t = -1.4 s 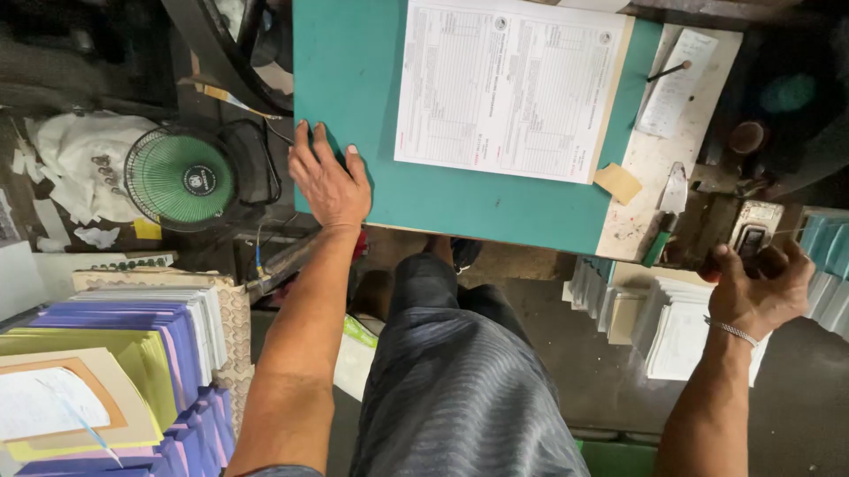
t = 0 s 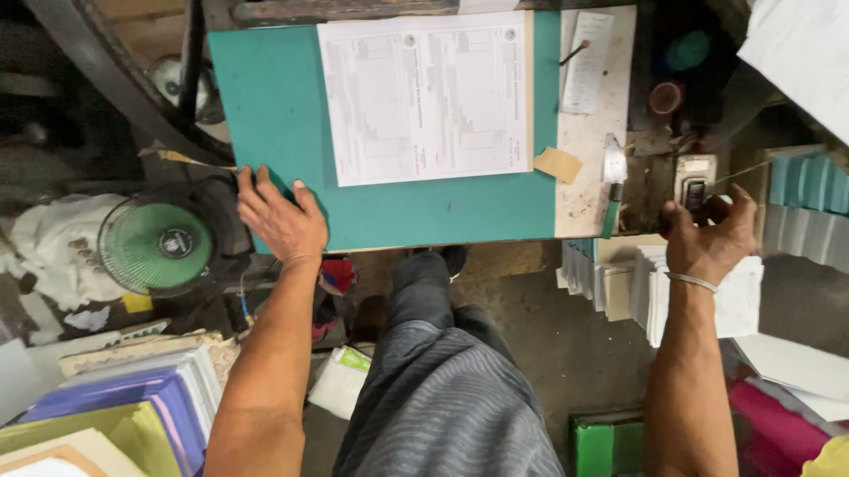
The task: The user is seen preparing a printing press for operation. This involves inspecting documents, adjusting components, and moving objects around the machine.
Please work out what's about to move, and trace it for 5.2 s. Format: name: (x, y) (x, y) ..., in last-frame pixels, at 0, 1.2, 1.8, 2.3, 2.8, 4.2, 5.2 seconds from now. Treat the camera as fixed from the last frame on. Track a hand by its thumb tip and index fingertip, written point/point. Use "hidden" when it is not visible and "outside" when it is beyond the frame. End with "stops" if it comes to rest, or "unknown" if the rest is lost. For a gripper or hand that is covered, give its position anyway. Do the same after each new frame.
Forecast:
white printed invoice sheet: (427, 98) (427, 98) (427, 98) (427, 98) (436, 92) (708, 208) (483, 236)
left hand: (297, 183)/(261, 168) (301, 174)/(266, 160) (299, 172)/(267, 159) (300, 174)/(265, 160) (299, 179)/(261, 163) (603, 226)/(632, 39) (209, 472)/(223, 414)
right hand: (668, 210)/(719, 193) (684, 205)/(722, 182) (679, 203)/(723, 184) (670, 186)/(722, 159) (467, 171)/(460, 134) outside (843, 438)/outside

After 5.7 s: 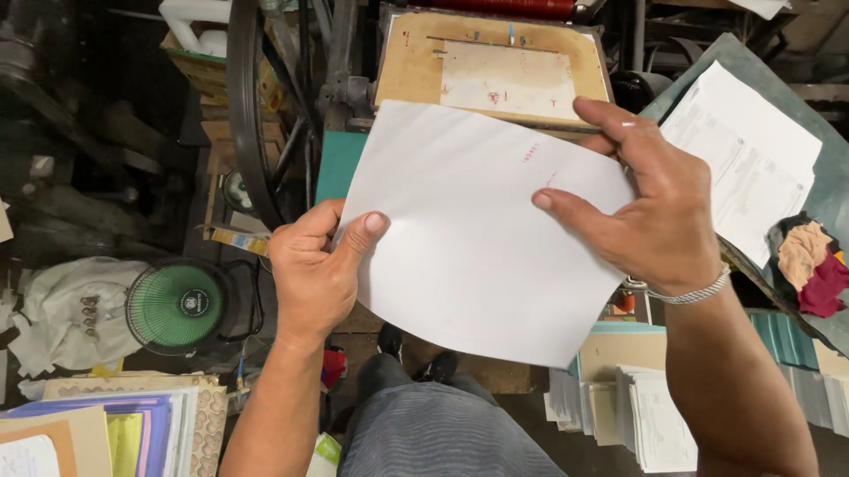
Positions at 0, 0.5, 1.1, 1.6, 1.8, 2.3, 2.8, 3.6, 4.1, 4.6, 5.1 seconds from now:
white printed invoice sheet: (484, 232) (478, 229) (482, 201) (499, 151) (490, 151) (459, 147) (468, 160) stops
left hand: (381, 217)/(377, 213) (383, 217)/(379, 211) (389, 185)/(385, 183) (387, 147)/(400, 149) (380, 142)/(390, 146) (331, 173)/(343, 173) (327, 194)/(334, 193) (325, 206)/(333, 206) (326, 206)/(336, 207) (327, 251)/(338, 247) (363, 265)/(366, 269)
right hand: (541, 192)/(584, 103) (536, 171)/(580, 93) (561, 184)/(594, 80) (594, 183)/(600, 177) (588, 162)/(598, 160) (523, 140)/(555, 125) (495, 140)/(545, 117) (482, 146)/(538, 110) (486, 135)/(540, 103) (453, 124)/(512, 84) (447, 123)/(508, 74)

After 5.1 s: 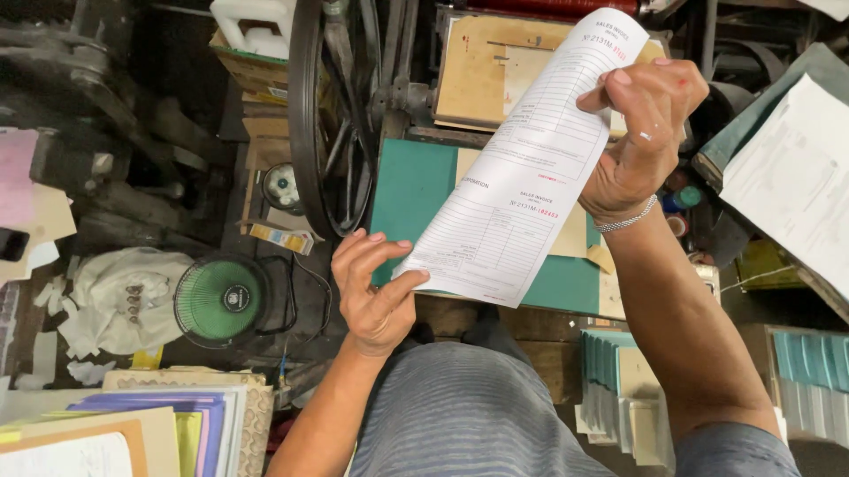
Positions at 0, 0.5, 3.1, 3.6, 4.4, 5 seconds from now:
white printed invoice sheet: (531, 166) (544, 158) (575, 132) (572, 130) (516, 166) (514, 210)
left hand: (421, 267)/(427, 272) (457, 281)/(475, 285) (478, 249)/(488, 258) (477, 247)/(488, 254) (426, 231)/(441, 226) (448, 269)/(433, 246)
right hand: (528, 129)/(610, 83) (572, 122)/(656, 75) unknown

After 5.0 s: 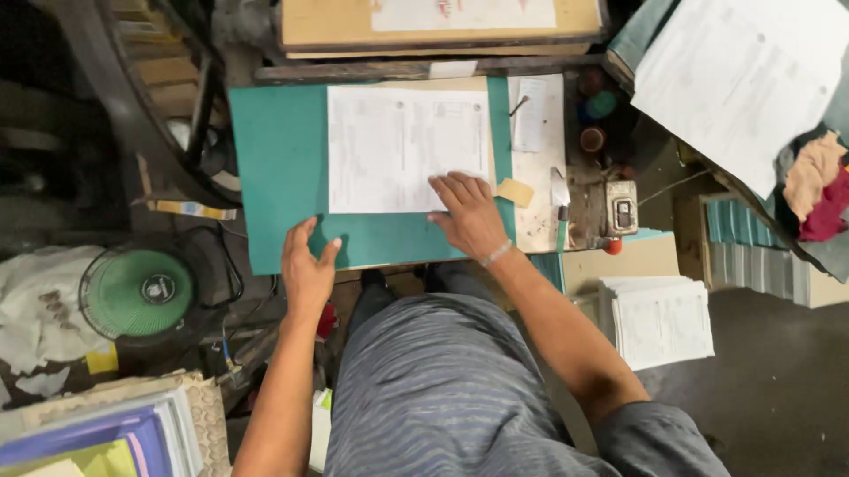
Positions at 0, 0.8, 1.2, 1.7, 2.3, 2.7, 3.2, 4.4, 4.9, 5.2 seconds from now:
small dark metal tool: hidden hidden hidden outside outside stops
left hand: (337, 243)/(313, 220) (309, 140)/(296, 124) (307, 102)/(299, 97) stops
right hand: (446, 212)/(437, 178) (597, 154)/(613, 144) (598, 140)/(596, 147) outside outside outside outside stops

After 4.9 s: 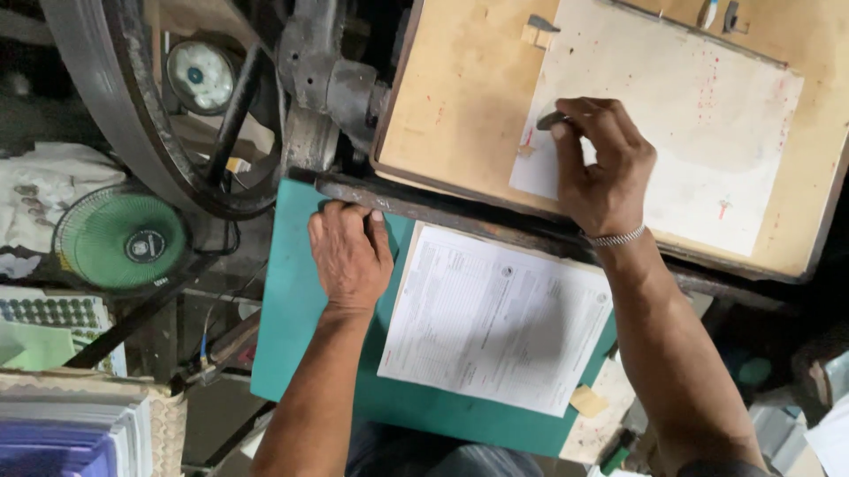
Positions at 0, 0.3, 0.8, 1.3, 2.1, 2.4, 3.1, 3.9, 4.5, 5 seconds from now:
small dark metal tool: (550, 121) (552, 129) (552, 124) (554, 133) (556, 132) (552, 123) (600, 378) hidden hidden hidden
left hand: (377, 215)/(366, 207) (380, 217)/(368, 211) (377, 212)/(366, 207) (382, 221)/(373, 214) (380, 221)/(369, 216) (380, 217)/(369, 213) (376, 223)/(365, 224) (392, 207)/(385, 204) (391, 203)/(380, 196) (386, 200)/(380, 200)
right hand: (565, 129)/(564, 111) (567, 125)/(567, 111) (564, 129)/(565, 116) (564, 131)/(561, 115) (567, 131)/(567, 115) (563, 131)/(561, 113) (611, 383)/(619, 372) unknown

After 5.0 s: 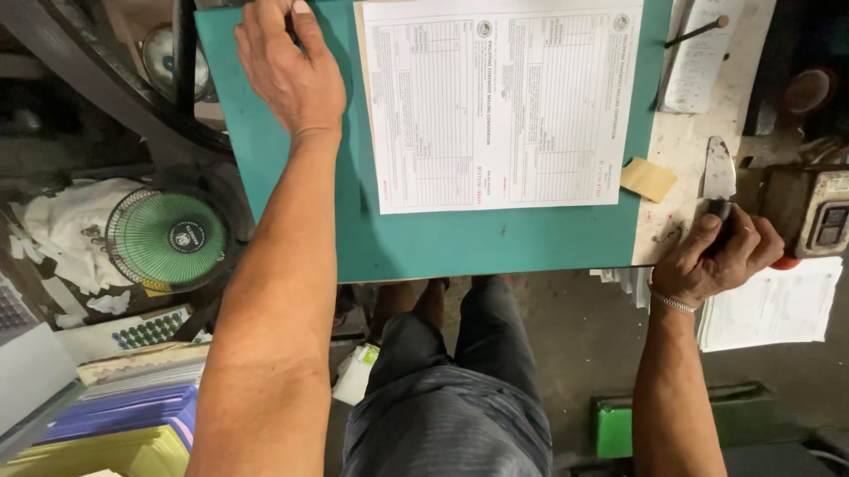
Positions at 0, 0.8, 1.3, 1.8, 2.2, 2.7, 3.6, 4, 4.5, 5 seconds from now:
right hand: (718, 220)/(726, 209) (722, 219)/(728, 206) (724, 221)/(727, 208) (720, 223)/(726, 210) (720, 222)/(726, 209) (715, 222)/(722, 210) (715, 221)/(721, 208) (711, 218)/(723, 206) (688, 211)/(735, 196) (680, 210)/(729, 188)

